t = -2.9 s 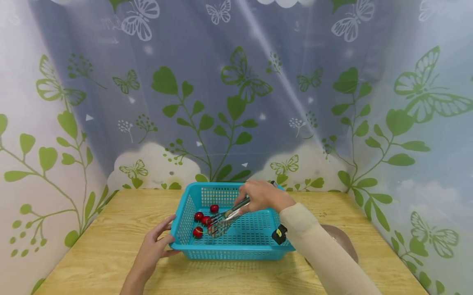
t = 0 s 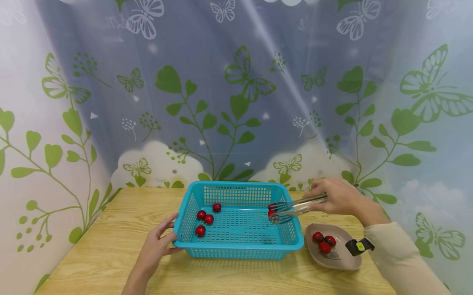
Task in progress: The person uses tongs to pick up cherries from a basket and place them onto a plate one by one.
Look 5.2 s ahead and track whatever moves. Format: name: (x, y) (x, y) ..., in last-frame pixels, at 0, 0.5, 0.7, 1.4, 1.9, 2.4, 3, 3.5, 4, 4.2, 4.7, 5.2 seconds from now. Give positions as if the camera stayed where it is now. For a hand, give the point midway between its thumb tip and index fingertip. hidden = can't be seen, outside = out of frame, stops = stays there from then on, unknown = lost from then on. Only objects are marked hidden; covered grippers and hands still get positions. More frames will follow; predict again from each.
metal tongs: (305, 203) (324, 205) (330, 205) (352, 214) (365, 220) (377, 224) (380, 226) (376, 228) (375, 225) (372, 217) (351, 201) (317, 191)
red cherry: (272, 214) (287, 214) (292, 214) (311, 219) (324, 227) (335, 229) (340, 233) (338, 236) (339, 242) stops
right hand: (302, 202) (317, 204) (323, 204) (341, 212) (352, 219) (362, 222) (364, 226) (361, 228) (360, 222) (355, 215) (335, 201) (307, 190)

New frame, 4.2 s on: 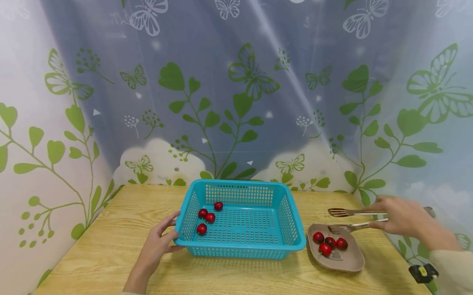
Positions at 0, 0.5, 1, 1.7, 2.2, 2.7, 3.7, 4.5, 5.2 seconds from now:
metal tongs: (375, 219) (354, 202) (321, 191) (293, 189) (277, 191) (263, 192) (245, 193) (241, 197) (237, 198)
right hand: (358, 216) (339, 201) (310, 190) (286, 188) (272, 190) (259, 191) (242, 193) (239, 196) (234, 197)

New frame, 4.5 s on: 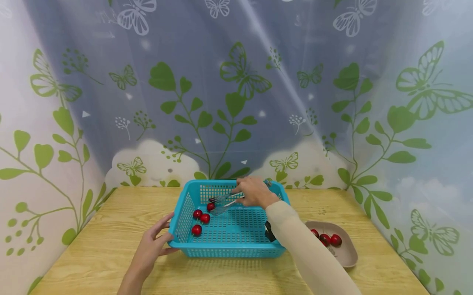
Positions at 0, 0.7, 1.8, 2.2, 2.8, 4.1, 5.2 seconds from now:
metal tongs: (236, 197) (231, 198) (239, 195) (242, 194) (249, 193) (284, 197) (321, 202)
red cherry: (211, 206) (207, 207) (212, 204) (214, 201) (218, 201) (246, 200) (278, 203)
right hand: (234, 196) (229, 197) (238, 194) (240, 193) (248, 192) (280, 195) (313, 200)

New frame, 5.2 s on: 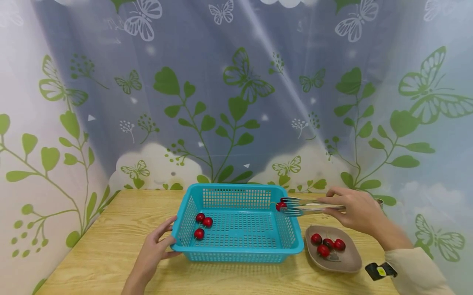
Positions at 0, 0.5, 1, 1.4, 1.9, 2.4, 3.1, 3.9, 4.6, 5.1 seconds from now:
metal tongs: (324, 206) (347, 212) (370, 222) (382, 232) (387, 239) (387, 243) (384, 243) (355, 210) (318, 199) (300, 196)
red cherry: (281, 206) (299, 210) (318, 219) (330, 229) (341, 245) (343, 253) stops
right hand: (316, 204) (335, 209) (356, 220) (367, 229) (370, 237) (370, 241) (367, 240) (339, 208) (306, 197) (293, 196)

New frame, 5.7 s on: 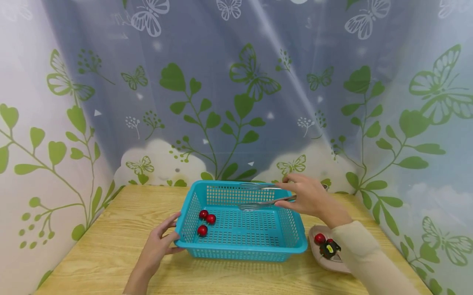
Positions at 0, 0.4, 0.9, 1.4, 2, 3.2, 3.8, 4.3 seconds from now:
metal tongs: (279, 194) (265, 194) (258, 198) (253, 201) (248, 200) (242, 204) stops
right hand: (272, 194) (261, 193) (254, 197) (249, 199) (244, 198) (237, 203) stops

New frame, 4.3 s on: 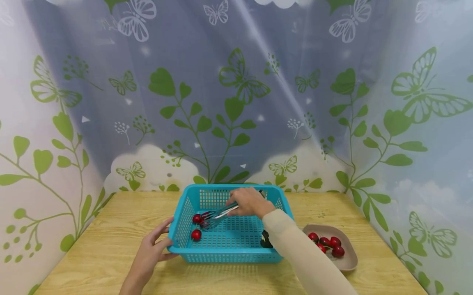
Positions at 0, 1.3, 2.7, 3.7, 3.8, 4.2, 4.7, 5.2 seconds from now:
metal tongs: (232, 207) (234, 202) (249, 199) (257, 199) (259, 198) (264, 198) (273, 197) (286, 197)
red cherry: (204, 221) (205, 214) (218, 209) (226, 208) (227, 207) (232, 206) (239, 205) (249, 203)
right hand: (227, 207) (230, 202) (246, 198) (256, 198) (257, 198) (262, 197) (270, 197) (280, 196)

